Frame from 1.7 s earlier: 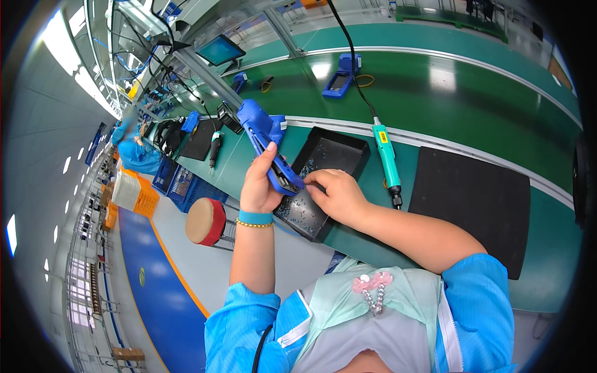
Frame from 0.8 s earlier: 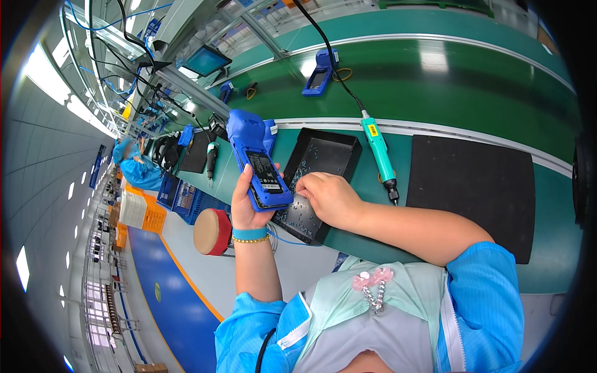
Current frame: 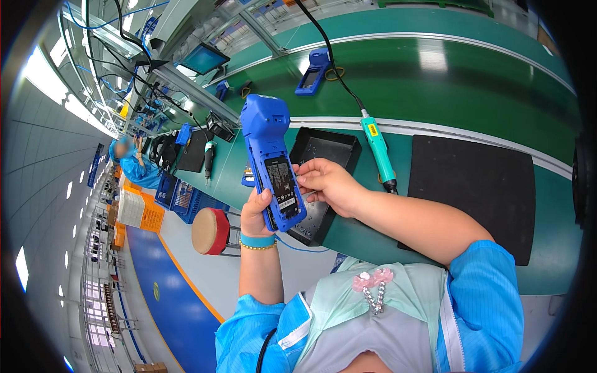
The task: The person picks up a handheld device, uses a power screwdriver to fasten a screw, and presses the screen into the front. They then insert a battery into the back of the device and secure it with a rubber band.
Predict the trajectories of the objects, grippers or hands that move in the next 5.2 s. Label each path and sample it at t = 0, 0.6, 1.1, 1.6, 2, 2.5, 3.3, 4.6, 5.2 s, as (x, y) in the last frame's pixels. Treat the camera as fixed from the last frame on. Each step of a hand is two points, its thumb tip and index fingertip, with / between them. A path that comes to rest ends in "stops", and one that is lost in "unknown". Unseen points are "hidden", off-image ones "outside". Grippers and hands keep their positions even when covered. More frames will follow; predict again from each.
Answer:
blue handheld terminal: (272, 163) (277, 163) (276, 161) (274, 162) (274, 159) (286, 156) (291, 155) (283, 157) (282, 159)
left hand: (266, 192)/(286, 161) (266, 185)/(287, 161) (278, 186)/(287, 162) (272, 184)/(284, 162) (290, 178)/(288, 160) (294, 166)/(287, 160) (302, 167)/(285, 160) (290, 167)/(287, 162) (289, 169)/(283, 160)
right hand: (297, 178)/(297, 173) (299, 174)/(295, 176) (300, 187)/(300, 182) (306, 183)/(303, 180) (293, 201)/(294, 179) (300, 187)/(308, 177) (303, 186)/(314, 178) (302, 182)/(303, 180) (302, 184)/(302, 181)

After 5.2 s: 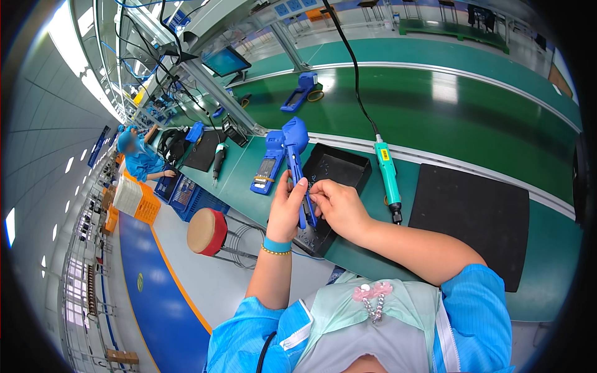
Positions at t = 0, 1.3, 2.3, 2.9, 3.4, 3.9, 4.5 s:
blue handheld terminal: (297, 171) (305, 175) (307, 177) (290, 174) (288, 173) (292, 158) (266, 177)
black battery: hidden hidden hidden (303, 201) (311, 194) (320, 187) (423, 84)
left hand: (302, 180)/(296, 171) (294, 179)/(304, 184) (299, 182)/(310, 187) (286, 179)/(295, 182) (285, 178)/(294, 177) (293, 174)/(289, 158) (256, 193)/(277, 179)
right hand: (314, 196)/(314, 193) (314, 203)/(310, 195) (318, 205)/(314, 195) (302, 219)/(305, 195) (309, 202)/(307, 190) (316, 193)/(304, 186) (405, 97)/(419, 96)

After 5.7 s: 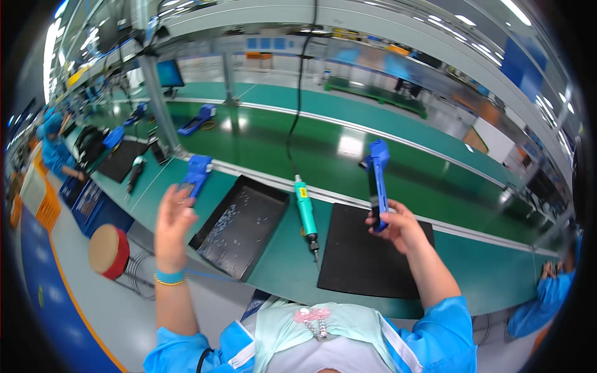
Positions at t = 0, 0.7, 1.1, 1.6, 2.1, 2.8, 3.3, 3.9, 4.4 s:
blue handheld terminal: (378, 185) (394, 161) (377, 167) stops
blue handheld terminal: (195, 177) (195, 176) (194, 170) (281, 218) (242, 235) (249, 237) (243, 230) (263, 221) (258, 221)
black battery: hidden hidden hidden (297, 238) (259, 245) (264, 248) (262, 244) (274, 234) (276, 235)
yellow rubber band: hidden hidden hidden (307, 256) (268, 271) (279, 280) (270, 281) (302, 249) (300, 257)
left hand: (185, 210)/(174, 186) (195, 199)/(165, 188) (187, 207)/(191, 200) (278, 250)/(294, 221) (244, 252)/(262, 210) (254, 242)/(263, 221) (238, 226)/(258, 215) (233, 219)/(258, 214) (246, 221)/(263, 215)
right hand: (382, 215)/(381, 202) (382, 176)/(404, 171) (288, 208)/(282, 194) (314, 221)/(296, 211) (286, 275)/(280, 260) (281, 300)/(296, 279) (274, 288)/(291, 285) (292, 270)/(299, 270) (289, 272)/(304, 276)

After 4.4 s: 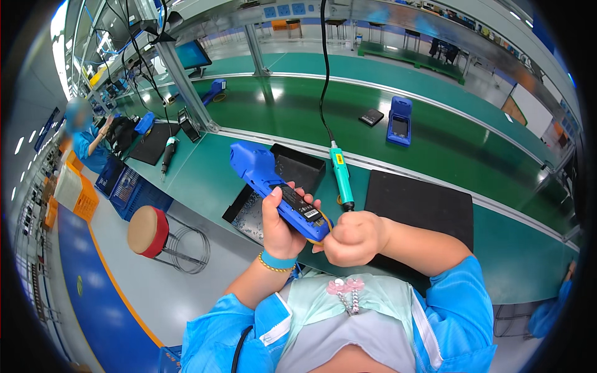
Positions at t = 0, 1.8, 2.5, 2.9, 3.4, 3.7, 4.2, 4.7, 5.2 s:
blue handheld terminal: (278, 190) (243, 194) (245, 195) (248, 196) (251, 191) (234, 177) (252, 163) (250, 159) (247, 155)
black battery: (300, 204) (247, 196) (313, 150) (431, 130) (422, 120) stops
yellow rubber band: (325, 228) (410, 120) stops
left hand: (274, 191)/(292, 184) (223, 195)/(256, 182) (226, 190)/(259, 186) (225, 190)/(261, 186) (226, 189)/(263, 185) (219, 179)/(243, 180) (263, 166)/(249, 166) (259, 169)/(242, 162) (263, 165)/(242, 158)
right hand: (318, 243)/(332, 247) (280, 229)/(272, 193) (309, 163)/(298, 163) (432, 133)/(432, 129) (304, 229)/(297, 195) (264, 237)/(262, 219) (271, 218)/(271, 197) (272, 212)/(270, 194) (273, 208)/(271, 190)

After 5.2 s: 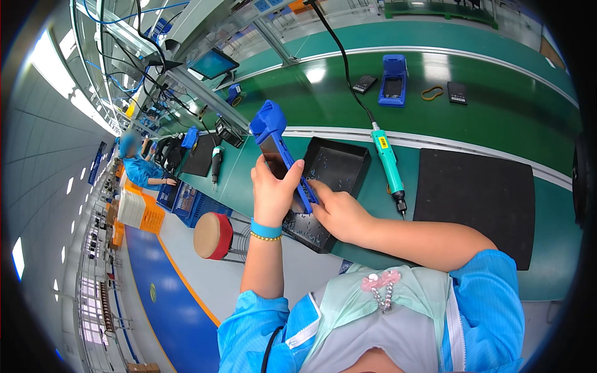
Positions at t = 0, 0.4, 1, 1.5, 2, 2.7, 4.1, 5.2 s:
blue handheld terminal: (281, 157) (287, 161) (291, 161) (288, 161) (292, 162) (291, 162) (286, 171) (290, 173)
left hand: (299, 164)/(278, 160) (308, 168)/(283, 163) (312, 173)/(283, 163) (313, 172)/(270, 161) (315, 171)/(277, 162) (315, 174)/(274, 161) (271, 173)/(293, 173) (296, 181)/(287, 168)
right hand: (316, 207)/(314, 187) (313, 196)/(313, 181) (316, 189)/(317, 182) (316, 192)/(311, 175) (317, 193)/(315, 174) (318, 194)/(314, 178) (314, 194)/(311, 186) (312, 198)/(313, 195)

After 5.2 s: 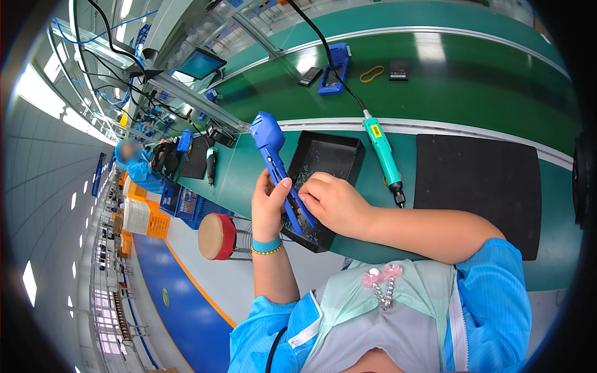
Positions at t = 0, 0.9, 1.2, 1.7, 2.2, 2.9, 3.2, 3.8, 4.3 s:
blue handheld terminal: (280, 173) (267, 178) (270, 178) (277, 176) (277, 172) (275, 173) (264, 178) (250, 180) (256, 185)
left hand: (287, 180)/(279, 166) (261, 189)/(278, 177) (255, 197)/(284, 171) (273, 197)/(286, 177) (281, 192)/(284, 173) (277, 184)/(283, 176) (247, 182)/(276, 174) (242, 213)/(269, 169) (229, 208)/(276, 171)
right hand: (303, 197)/(305, 194) (311, 193)/(309, 190) (302, 190)/(298, 197) (301, 188)/(293, 197) (302, 193)/(299, 195) (312, 191)/(311, 189) (320, 186)/(310, 183) (309, 190)/(301, 189) (299, 241)/(298, 170)

